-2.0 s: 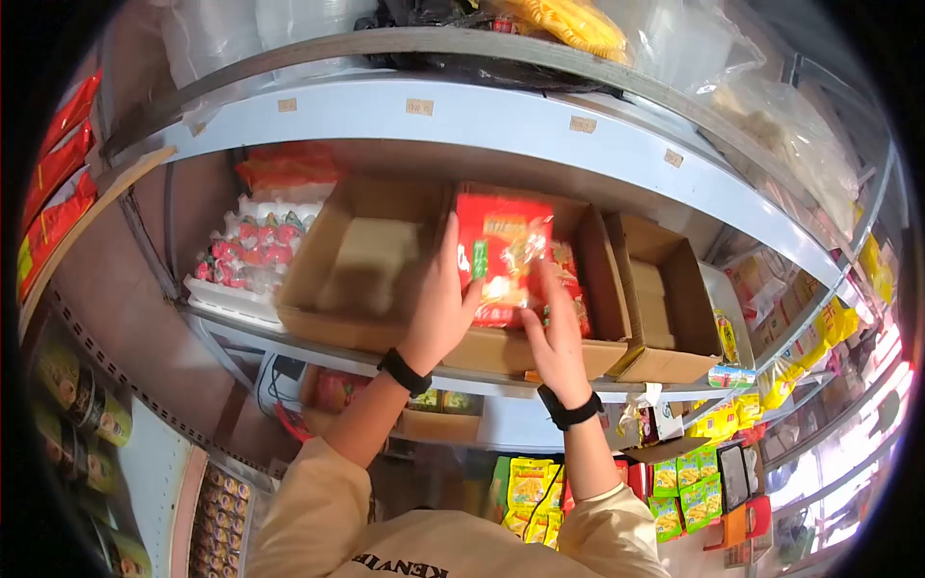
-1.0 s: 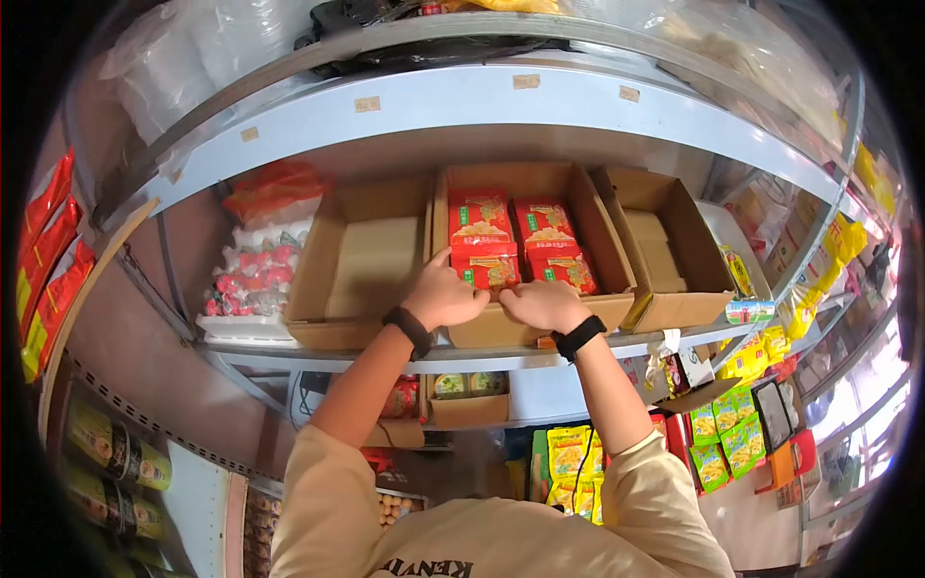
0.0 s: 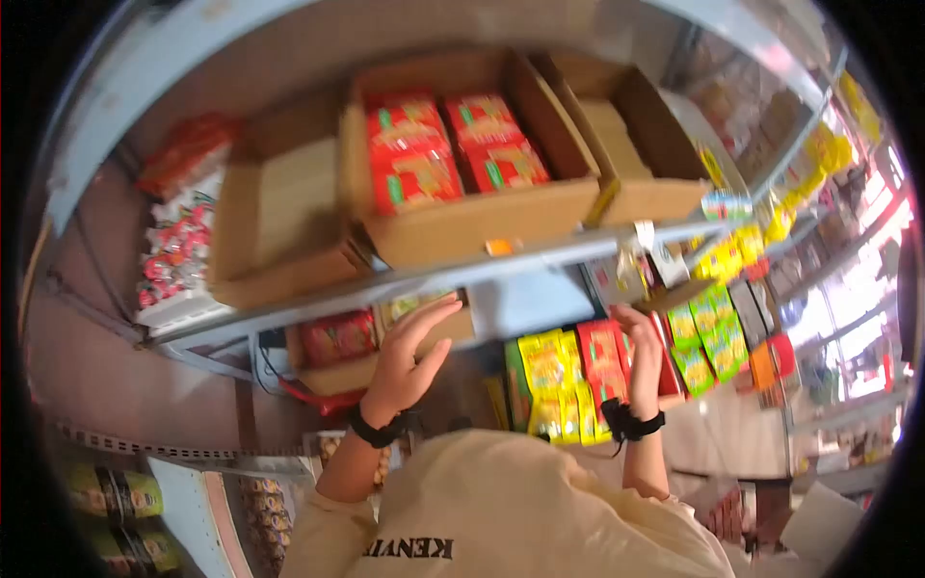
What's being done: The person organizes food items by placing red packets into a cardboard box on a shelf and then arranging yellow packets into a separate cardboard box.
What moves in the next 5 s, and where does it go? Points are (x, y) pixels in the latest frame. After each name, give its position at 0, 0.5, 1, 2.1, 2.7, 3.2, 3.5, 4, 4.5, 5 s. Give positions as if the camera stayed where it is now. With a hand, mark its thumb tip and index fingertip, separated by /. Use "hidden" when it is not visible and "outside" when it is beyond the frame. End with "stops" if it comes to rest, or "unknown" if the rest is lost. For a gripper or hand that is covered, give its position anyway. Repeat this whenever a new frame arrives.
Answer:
red food packet: (610, 390) (610, 390) (616, 390) (610, 343) (526, 147) (480, 91) (476, 107) (479, 110) (487, 114) (487, 114)
left hand: (447, 342)/(455, 306) (573, 377)/(574, 376) (596, 389)/(593, 395) (573, 368)/(576, 330) (488, 209)/(493, 150) (466, 96)/(469, 90) (473, 141)/(460, 141) (470, 140)/(465, 145) (474, 92)/(489, 79) (554, 405)/(612, 350)
right hand: (637, 328)/(620, 311) (672, 402)/(648, 397) (639, 395)/(633, 398) (629, 379)/(639, 368) (580, 221)/(573, 151) (510, 91)/(505, 81) (488, 132)/(492, 125) (488, 131)/(486, 129) (552, 83)/(544, 82) (779, 318)/(728, 307)

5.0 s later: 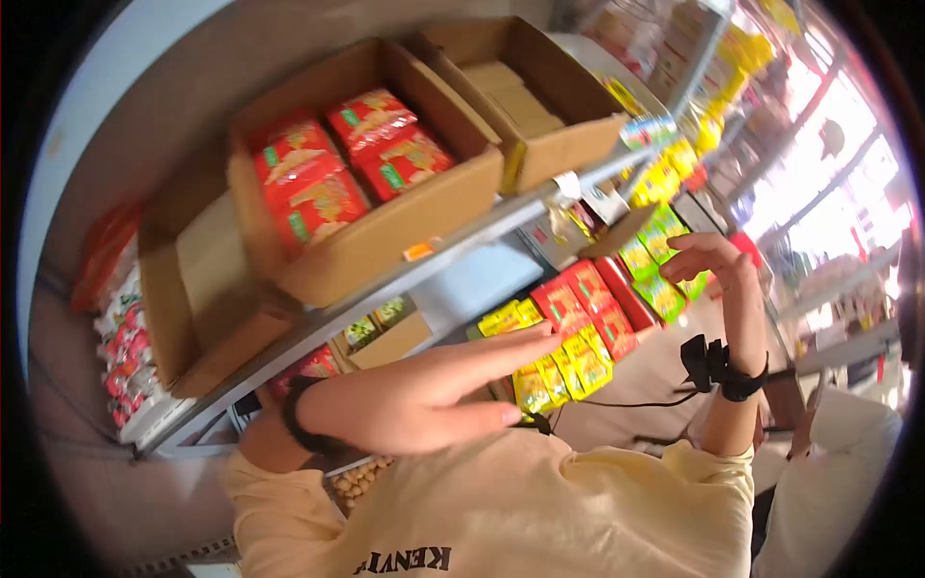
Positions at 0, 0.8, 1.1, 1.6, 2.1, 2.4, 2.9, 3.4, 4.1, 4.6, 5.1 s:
red food packet: (561, 305) (563, 304) (557, 316) (561, 339) (487, 295) (433, 185) (401, 158) stops
left hand: (509, 421)/(557, 343) (548, 319)/(545, 323) (561, 322)/(559, 319) (545, 349)/(549, 346) (448, 343)/(426, 330) (377, 275)/(370, 232) (413, 203)/(399, 210) (419, 203)/(402, 215) (451, 309)/(477, 277) (592, 347)/(592, 321) (604, 336)/(605, 344)
right hand: (739, 249)/(677, 247) (593, 310)/(593, 309) (573, 330)/(575, 324) (591, 352)/(586, 355) (539, 322)/(550, 288) (495, 295)/(499, 184) (449, 157)/(462, 157) (437, 165)/(467, 177) (656, 242)/(638, 225) (682, 331)/(666, 336) (639, 340)/(641, 340)

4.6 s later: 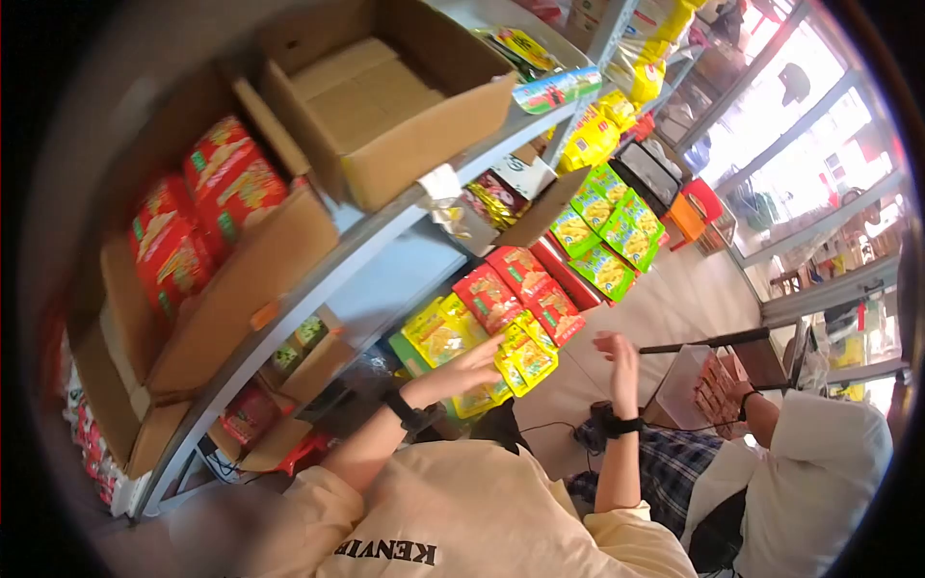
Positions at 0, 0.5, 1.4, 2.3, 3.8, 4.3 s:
red food packet: (556, 314) (556, 314) (543, 333) (240, 301) (164, 287) (167, 276)
left hand: (500, 375)/(504, 336) (539, 328)/(544, 333) (527, 349)/(524, 337) (248, 452)/(215, 429) (150, 350)/(167, 368) (164, 336)/(173, 346)
right hand: (620, 336)/(601, 340) (584, 323)/(587, 320) (568, 358)/(563, 351) (306, 399)/(283, 352) (170, 325)/(205, 309) (169, 328)/(207, 309)

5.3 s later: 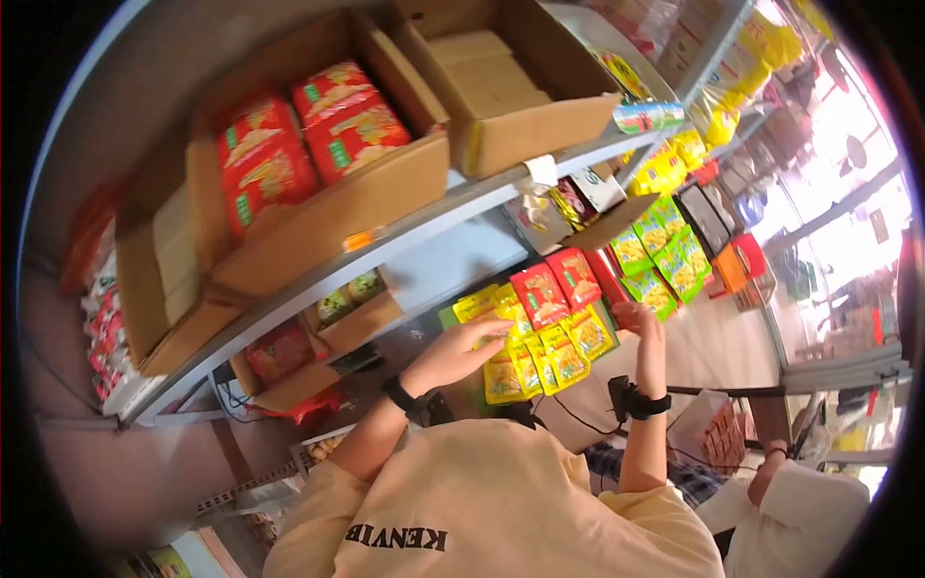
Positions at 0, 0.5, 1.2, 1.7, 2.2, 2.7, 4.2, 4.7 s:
red food packet: (539, 295) (539, 295) (530, 303) (506, 330) (380, 204) (351, 132) (347, 128) (353, 138)
left hand: (498, 344)/(510, 325) (526, 313)/(529, 315) (532, 311)/(532, 308) (485, 342)/(474, 330) (343, 318)/(304, 278) (329, 171)/(325, 196) (324, 171)/(319, 154) (400, 372)/(414, 351)
right hand: (645, 307)/(622, 313) (576, 319)/(570, 315) (557, 314)/(558, 302) (541, 369)/(540, 345) (477, 279)/(469, 233) (379, 140)/(399, 138) (367, 155)/(386, 152) (647, 320)/(638, 319)

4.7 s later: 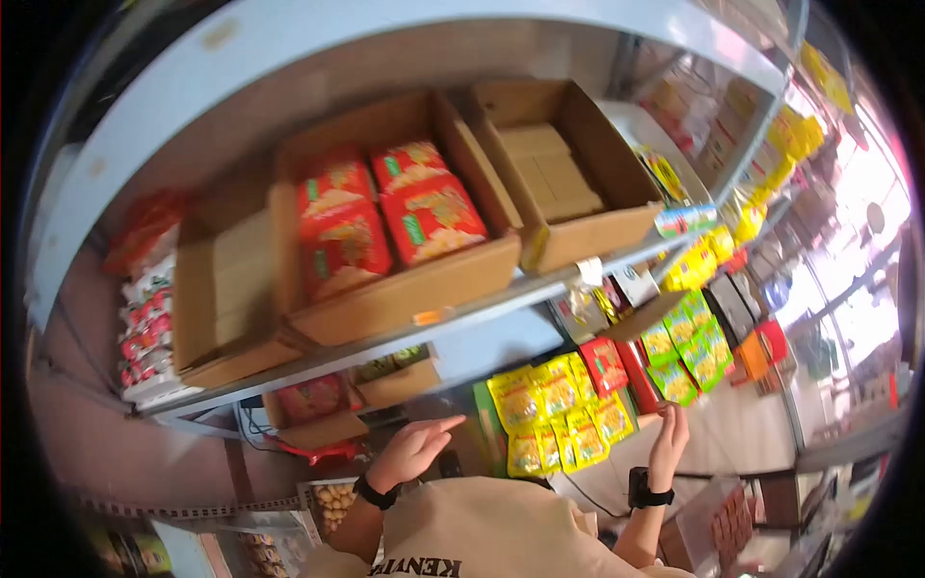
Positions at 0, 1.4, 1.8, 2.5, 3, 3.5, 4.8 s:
red food packet: (604, 366) (597, 377) (576, 403) (462, 349) (390, 151) (398, 162) (407, 165)
left hand: (446, 434)/(461, 418) (584, 383)/(585, 382) (555, 417)/(556, 407) (423, 424)/(419, 398) (363, 181)/(367, 160) (387, 200)/(390, 198) (382, 199)/(391, 178)
right hand: (667, 407)/(659, 406) (606, 393)/(613, 384) (590, 424)/(594, 414) (529, 381)/(533, 360) (416, 161)/(415, 127) (397, 212)/(383, 204) (415, 212)/(407, 191)

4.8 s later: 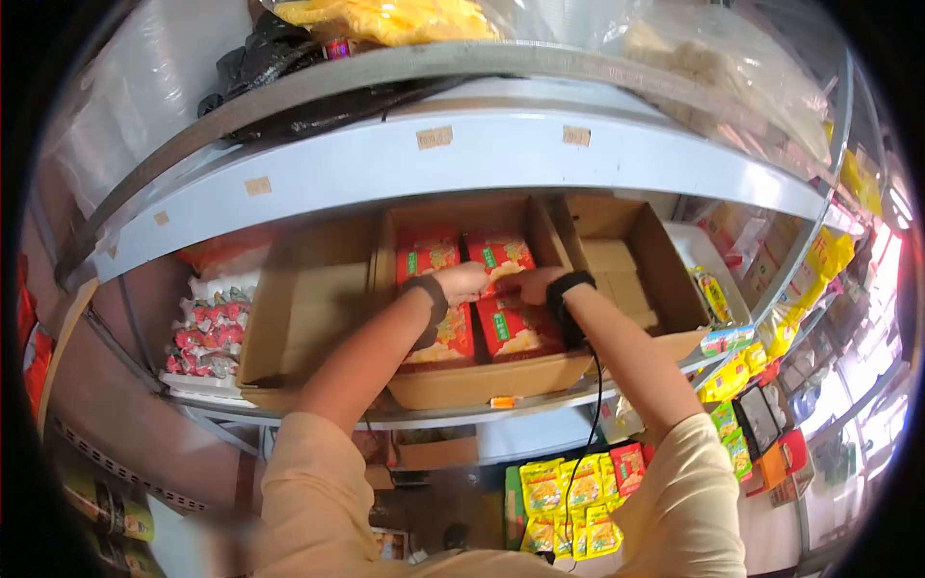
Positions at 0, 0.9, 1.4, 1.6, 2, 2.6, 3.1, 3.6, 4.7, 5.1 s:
red food packet: (629, 468) (629, 468) (629, 468) (629, 468) (629, 468) (629, 468) (629, 468) (629, 468) (586, 503) (537, 451)
left hand: (480, 291)/(487, 272) outside/(156, 560) unknown
right hand: (504, 308)/(498, 287) (587, 400)/(563, 349) unknown

